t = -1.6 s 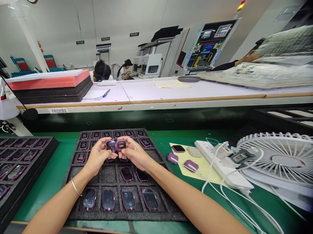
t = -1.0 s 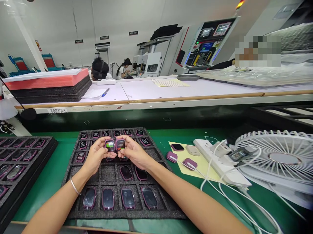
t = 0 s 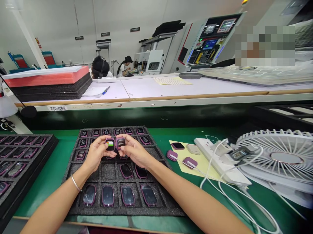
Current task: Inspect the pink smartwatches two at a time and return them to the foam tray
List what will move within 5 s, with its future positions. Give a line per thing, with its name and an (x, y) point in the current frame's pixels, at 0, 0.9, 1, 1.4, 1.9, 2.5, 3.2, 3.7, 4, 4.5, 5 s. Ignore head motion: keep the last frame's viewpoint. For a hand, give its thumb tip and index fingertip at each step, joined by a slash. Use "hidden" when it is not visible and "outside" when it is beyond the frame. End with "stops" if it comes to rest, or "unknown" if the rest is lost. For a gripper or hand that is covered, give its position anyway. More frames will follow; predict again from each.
pink smartwatch: (110, 144) (109, 142) (108, 142) (137, 204) (104, 140) (109, 130) (108, 108) (105, 88) (105, 86) (106, 92) (110, 128)
pink smartwatch: (121, 143) (120, 142) (121, 142) (128, 156) (127, 140) (125, 130) (123, 107) (128, 84) (129, 82) (129, 89) (125, 128)
left hand: (110, 143)/(110, 137) (111, 144)/(109, 136) (111, 144)/(109, 134) outside/(141, 208) (110, 154)/(110, 127) (111, 130)/(109, 122) (105, 102)/(108, 100) (109, 98)/(107, 77) (111, 99)/(106, 75) (114, 104)/(108, 81) (115, 137)/(112, 121)
right hand: (120, 148)/(117, 138) (121, 147)/(117, 137) (121, 147)/(118, 137) (127, 170)/(121, 141) unknown

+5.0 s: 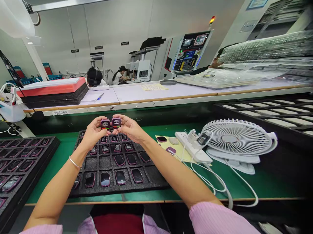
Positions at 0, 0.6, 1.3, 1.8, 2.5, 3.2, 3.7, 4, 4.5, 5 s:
pink smartwatch: (105, 124) (104, 128) (107, 129) (107, 129) (96, 81) (119, 104) (117, 109) (108, 111) (100, 106) (101, 131)
pink smartwatch: (116, 123) (114, 127) (116, 128) (117, 128) (110, 77) (128, 104) (127, 109) (119, 110) (113, 103) (110, 130)
left hand: (109, 130)/(106, 119) (109, 133)/(106, 124) (107, 133)/(107, 126) (107, 132)/(107, 125) (95, 81)/(97, 76) (117, 110)/(114, 98) (117, 116)/(113, 104) (111, 117)/(108, 105) (107, 112)/(101, 99) (106, 136)/(104, 127)
right hand: (117, 130)/(113, 117) (115, 133)/(111, 122) (115, 131)/(114, 124) (115, 131)/(114, 123) (112, 70)/(107, 72) (124, 111)/(119, 97) (124, 117)/(118, 103) (121, 118)/(116, 104) (113, 111)/(110, 97) (114, 136)/(109, 125)

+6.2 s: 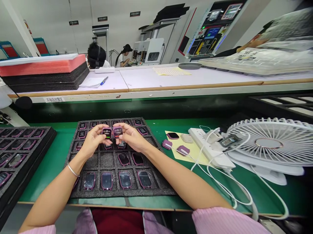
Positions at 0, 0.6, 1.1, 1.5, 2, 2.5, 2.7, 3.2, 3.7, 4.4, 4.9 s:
pink smartwatch: (107, 133) (101, 135) (95, 139) (104, 144) (75, 160) (79, 158) stops
pink smartwatch: (118, 131) (135, 133) (159, 135) (134, 138) (149, 139) (152, 141) stops
pink smartwatch: (124, 159) (124, 159) (124, 159) (124, 159) (124, 159) (124, 159) (124, 159) (128, 159) (121, 152) (110, 130) (107, 132)
pink smartwatch: (138, 159) (138, 159) (138, 159) (138, 159) (138, 159) (138, 159) (138, 159) (140, 161) (139, 164) (125, 133) (117, 130)

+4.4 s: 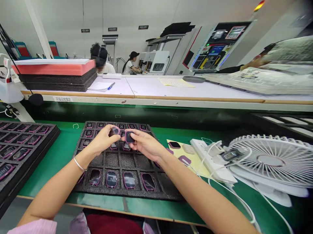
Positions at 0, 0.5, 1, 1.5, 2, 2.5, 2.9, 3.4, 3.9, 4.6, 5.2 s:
pink smartwatch: (130, 136) (122, 134) stops
right hand: (129, 134)/(125, 131) (123, 137)/(120, 129) stops

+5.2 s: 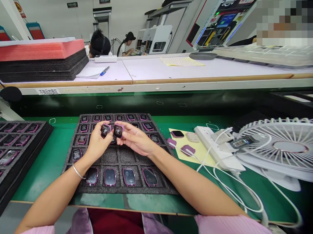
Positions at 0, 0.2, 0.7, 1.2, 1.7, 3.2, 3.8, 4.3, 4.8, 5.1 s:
pink smartwatch: (105, 130) (105, 130) (105, 130) (105, 130) (105, 130) (110, 130) stops
pink smartwatch: (118, 131) (118, 132) (119, 130) (118, 130) (117, 131) (122, 129) stops
right hand: (122, 133)/(116, 124) (122, 134)/(115, 124) (123, 133)/(116, 123) (122, 133)/(116, 123) (122, 133)/(115, 124) (121, 132)/(118, 124) (120, 134)/(118, 123) (123, 127)/(120, 123) (122, 129)/(120, 123) (121, 133)/(120, 123)

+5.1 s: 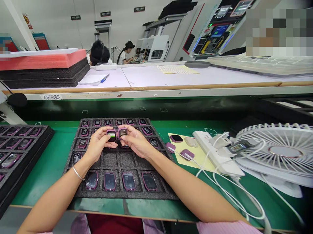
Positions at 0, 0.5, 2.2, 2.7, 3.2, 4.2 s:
pink smartwatch: (112, 136) (111, 135) hidden (91, 111) (105, 114) (100, 75)
pink smartwatch: (123, 133) (123, 134) hidden (136, 104) (130, 116) (123, 72)

